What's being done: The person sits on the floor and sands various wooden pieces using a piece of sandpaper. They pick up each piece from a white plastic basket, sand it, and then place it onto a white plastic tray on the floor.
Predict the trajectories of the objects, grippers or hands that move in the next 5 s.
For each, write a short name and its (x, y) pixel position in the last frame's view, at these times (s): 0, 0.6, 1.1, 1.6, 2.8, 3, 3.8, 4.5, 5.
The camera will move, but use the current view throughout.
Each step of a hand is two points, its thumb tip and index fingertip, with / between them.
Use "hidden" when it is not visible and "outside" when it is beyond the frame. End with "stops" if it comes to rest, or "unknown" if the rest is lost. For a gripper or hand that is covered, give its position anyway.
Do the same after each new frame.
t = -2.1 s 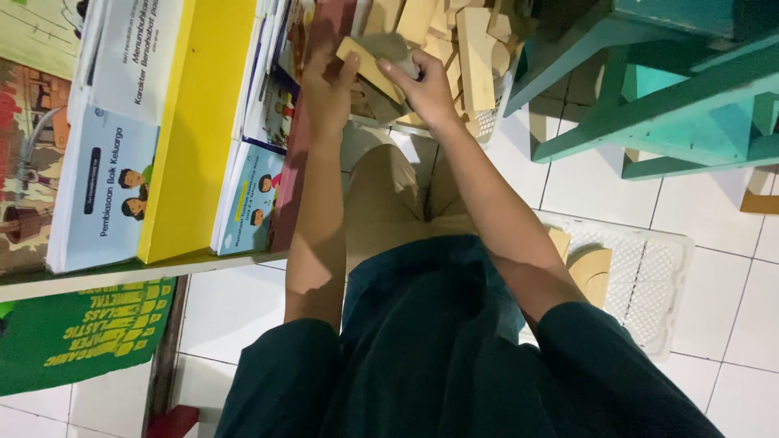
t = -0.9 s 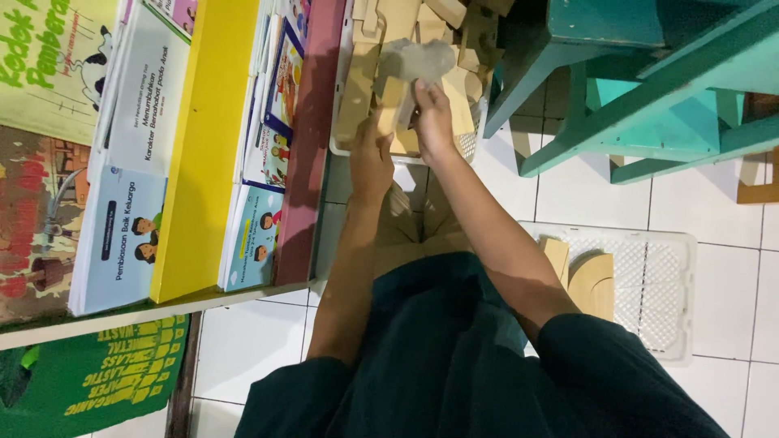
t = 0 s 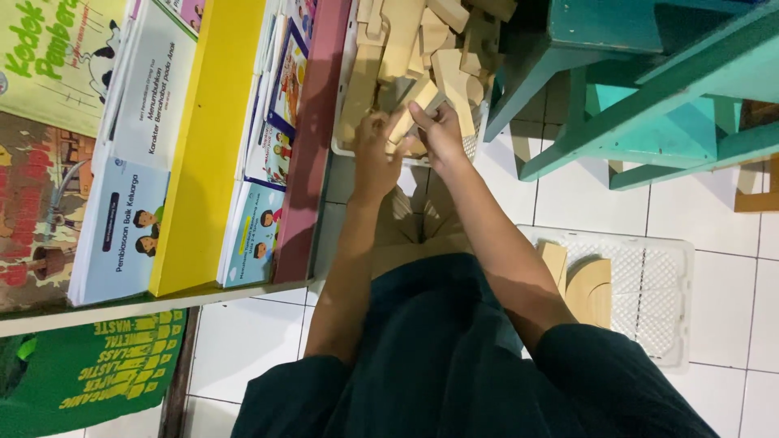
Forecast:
grey sandpaper sheet: (426, 119) (418, 139) (453, 79) (424, 108) (667, 281) (652, 314) (559, 347) (571, 381) (570, 383)
rectangular wooden block: (411, 109) (417, 110) (415, 116) (418, 117) (719, 262) (720, 289) (629, 308) (604, 302) (597, 305)
left hand: (413, 138)/(401, 109) (407, 136)/(409, 120) (399, 146)/(393, 117) (422, 120)/(399, 93) (647, 236)/(637, 230) (635, 271)/(629, 259) (557, 319)/(558, 297) (532, 327)/(546, 307) (538, 329)/(544, 310)
right hand: (409, 106)/(418, 102) (409, 111)/(411, 120) (452, 91)/(449, 90) (429, 138)/(425, 145) (669, 282)/(662, 287) (662, 309)/(651, 314) (569, 332)/(556, 346) (579, 372)/(569, 376) (575, 371)/(564, 376)

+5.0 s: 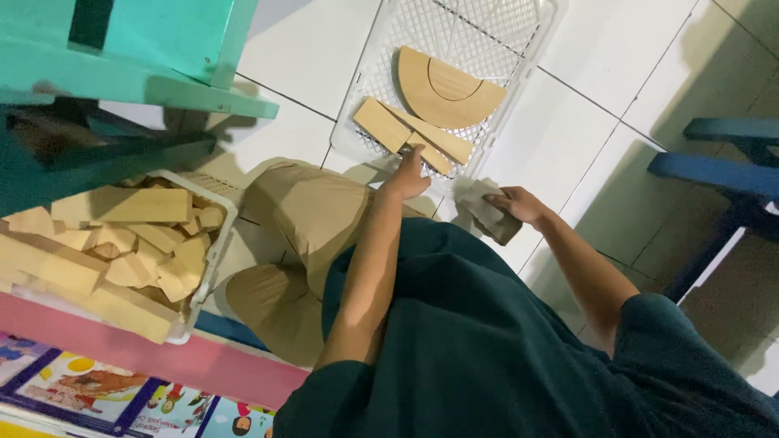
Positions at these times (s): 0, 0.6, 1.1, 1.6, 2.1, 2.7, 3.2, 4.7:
grey sandpaper sheet: (489, 209) (459, 189) (468, 167) (323, 158) (165, 213) outside outside (26, 279)
rectangular wooden block: (430, 155) (448, 148) stops
small wooden block: hidden hidden hidden hidden (75, 241) outside outside outside
left hand: (431, 180)/(426, 146) (406, 147)/(401, 137) (409, 152)/(418, 135) (97, 258)/(86, 252) (105, 234)/(77, 231) (28, 301)/(0, 297) (16, 312)/outside outside
right hand: (484, 200)/(485, 201) (456, 192)/(444, 167) (467, 167)/(471, 151) (342, 142)/(341, 152) (170, 221)/(168, 188) outside outside (24, 294)/(50, 257)

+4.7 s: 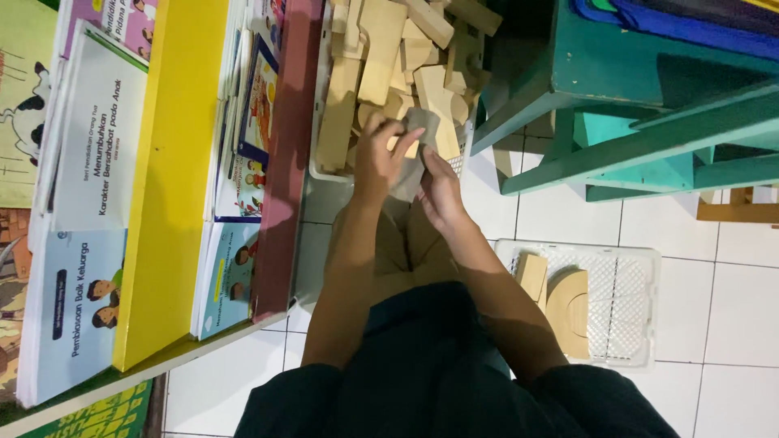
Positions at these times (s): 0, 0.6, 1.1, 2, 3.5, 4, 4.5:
grey sandpaper sheet: (416, 146) (426, 138) (413, 138) (428, 147) (447, 152) (458, 156) (554, 218)
small wooden block: (404, 144) (411, 144) (404, 146) (411, 156) (427, 169) (440, 163) (532, 208)
left hand: (422, 134)/(406, 138) (416, 147)/(404, 126) (418, 151)/(393, 129) (426, 159)/(410, 129) (427, 168)/(417, 151) (440, 165)/(432, 150) (538, 209)/(537, 189)
right hand: (427, 152)/(422, 150) (431, 150)/(418, 164) (426, 163)/(414, 154) (443, 155)/(429, 153) (450, 167)/(435, 169) (456, 169)/(442, 172) (540, 221)/(550, 222)

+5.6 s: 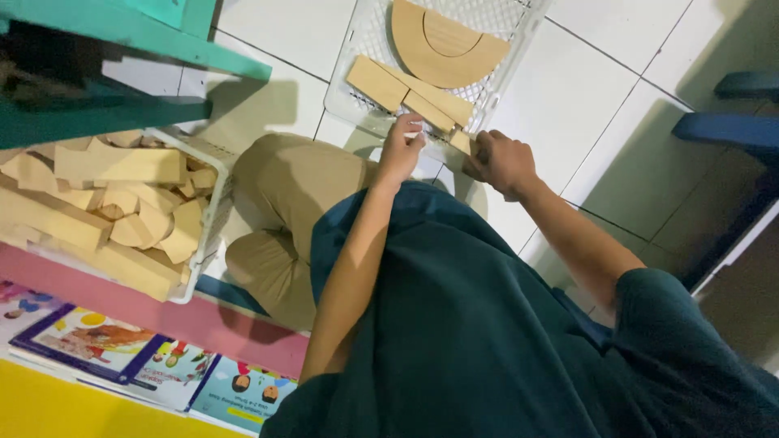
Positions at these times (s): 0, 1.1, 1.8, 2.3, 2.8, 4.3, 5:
grey sandpaper sheet: (480, 158) (458, 193) (355, 147) (115, 277) (59, 285) (18, 226) outside
small wooden block: (461, 142) (444, 150) (463, 180) (463, 180) hidden hidden hidden
long notched wooden block: (51, 219) (51, 219) (51, 219) (51, 219) (51, 219) outside outside
left hand: (422, 135)/(420, 116) (409, 144)/(413, 136) (329, 152)/(334, 142) (93, 283)/(99, 266) (70, 319)/(68, 307) (7, 291)/(21, 276) (77, 352)/(41, 351)
right hand: (471, 161)/(481, 147) (442, 169)/(454, 165) (365, 151)/(361, 137) (125, 272)/(111, 261) (62, 286)/(45, 269) (43, 234)/(61, 228) outside

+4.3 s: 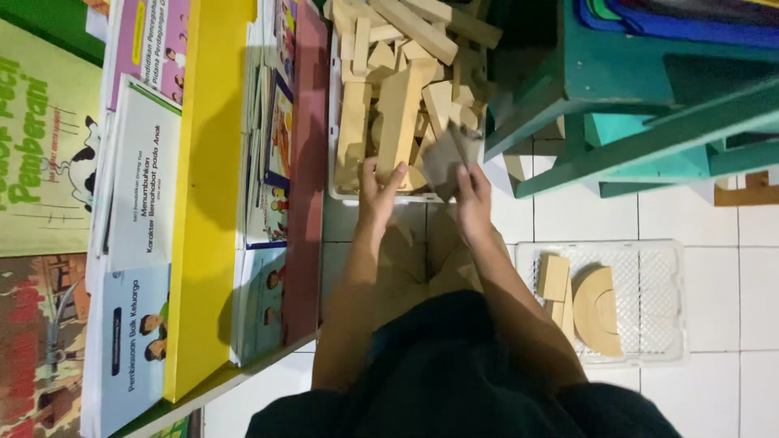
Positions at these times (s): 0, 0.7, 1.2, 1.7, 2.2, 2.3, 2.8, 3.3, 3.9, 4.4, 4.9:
grey sandpaper sheet: (449, 156) (457, 109) (475, 185) (491, 181) (455, 177) (441, 181) (430, 132) (444, 164) (475, 172) (428, 222) (432, 216)
long notched wooden block: (397, 122) (434, 177) (438, 175) (453, 184) (429, 181) (425, 177) (440, 192) (429, 180) (439, 174) (431, 205) (428, 238)
left hand: (405, 165)/(390, 160) (447, 233)/(414, 210) (453, 226)/(422, 212) (450, 239)/(418, 215) (427, 226)/(393, 203) (424, 233)/(391, 205) (442, 243)/(409, 224) (440, 230)/(411, 216) (451, 228)/(418, 210) (407, 196)/(371, 160) (434, 244)/(403, 174)
right hand: (457, 171)/(454, 174) (463, 144)/(472, 109) (467, 210)/(470, 188) (481, 192)/(477, 173) (461, 212)/(446, 169) (433, 221)/(414, 193) (437, 160)/(418, 129) (455, 208)/(444, 198) (465, 189)/(450, 181) (464, 208)/(452, 204) (464, 211)/(455, 214)

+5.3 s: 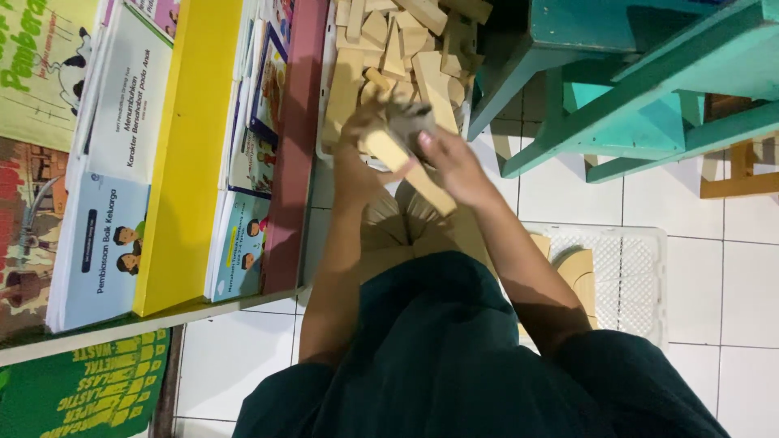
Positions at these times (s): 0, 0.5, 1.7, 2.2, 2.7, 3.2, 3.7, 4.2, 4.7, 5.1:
grey sandpaper sheet: (410, 122) (419, 160) (438, 103) (447, 122) (433, 164) (427, 180) (437, 160) (425, 128) (433, 135) (455, 172)
long notched wooden block: (405, 168) (373, 148) (418, 185) (400, 173) (369, 128) (429, 131) (429, 138) (395, 153) (387, 139) (386, 126)
left hand: (424, 152)/(395, 106) (384, 136)/(337, 100) (438, 200)/(393, 79) (396, 149)/(366, 108) (366, 113)/(306, 87) (452, 166)/(437, 100) (426, 151)/(409, 110) (419, 151)/(413, 128) (371, 122)/(339, 112) (358, 113)/(330, 111)
right hand: (417, 138)/(404, 144) (445, 177)/(431, 183) (459, 105)/(446, 124) (465, 115)/(459, 118) (469, 162)/(451, 163) (456, 156)/(438, 155) (469, 144)/(447, 139) (432, 151)/(423, 126) (430, 167)/(417, 174) (459, 183)/(458, 172)

